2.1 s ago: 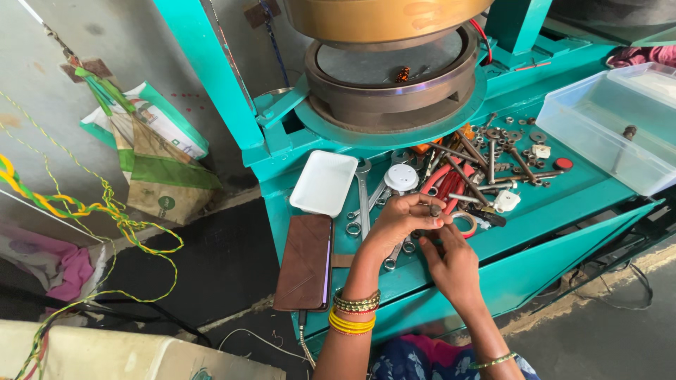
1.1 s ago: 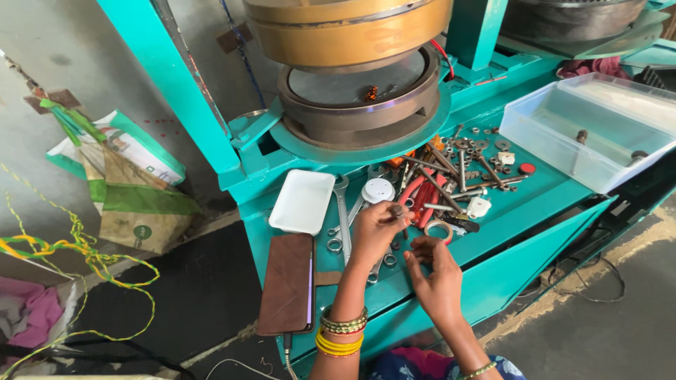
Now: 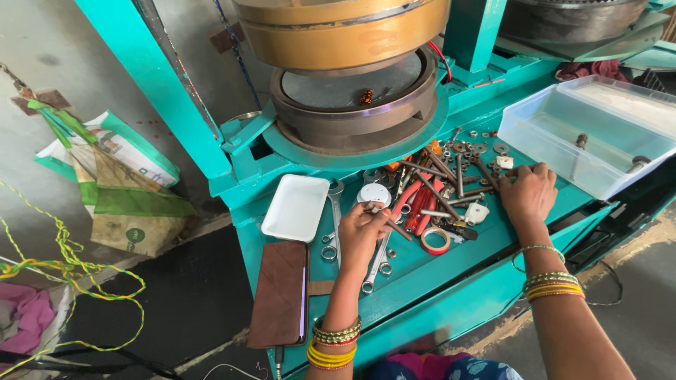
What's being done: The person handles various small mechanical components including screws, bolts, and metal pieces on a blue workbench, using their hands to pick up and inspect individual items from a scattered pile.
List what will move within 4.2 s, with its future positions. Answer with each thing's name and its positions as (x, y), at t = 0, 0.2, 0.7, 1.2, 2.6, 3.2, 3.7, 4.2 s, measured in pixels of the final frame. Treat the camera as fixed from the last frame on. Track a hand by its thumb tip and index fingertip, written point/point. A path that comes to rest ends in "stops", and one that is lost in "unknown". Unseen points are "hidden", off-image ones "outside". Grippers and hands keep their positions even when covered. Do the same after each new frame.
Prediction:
left hand: (386, 211)/(384, 208) (381, 209)/(381, 208) (376, 207)/(380, 207) (381, 210)/(385, 209) (392, 219)/(387, 215) stops
right hand: (501, 179)/(510, 176) (500, 178)/(511, 181) (478, 208)/(480, 202) (424, 247)/(426, 233) (425, 242)/(431, 229) stops

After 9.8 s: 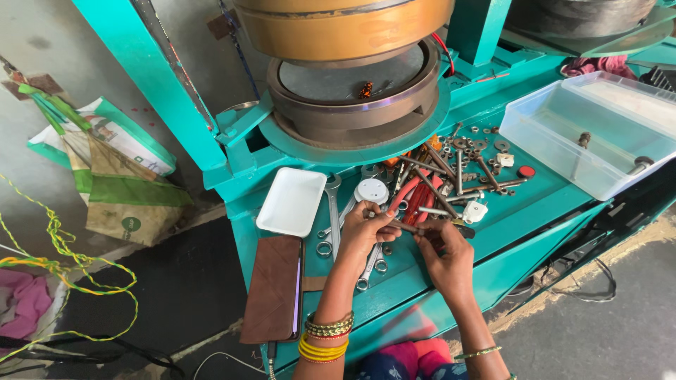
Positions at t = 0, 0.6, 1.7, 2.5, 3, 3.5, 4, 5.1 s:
right hand: (416, 238)/(424, 225) (416, 233)/(423, 232) (414, 239)/(426, 230) (415, 238)/(427, 231) (418, 235)/(428, 240) (416, 239)/(428, 231) (418, 240)/(427, 219) (421, 236)/(430, 227)

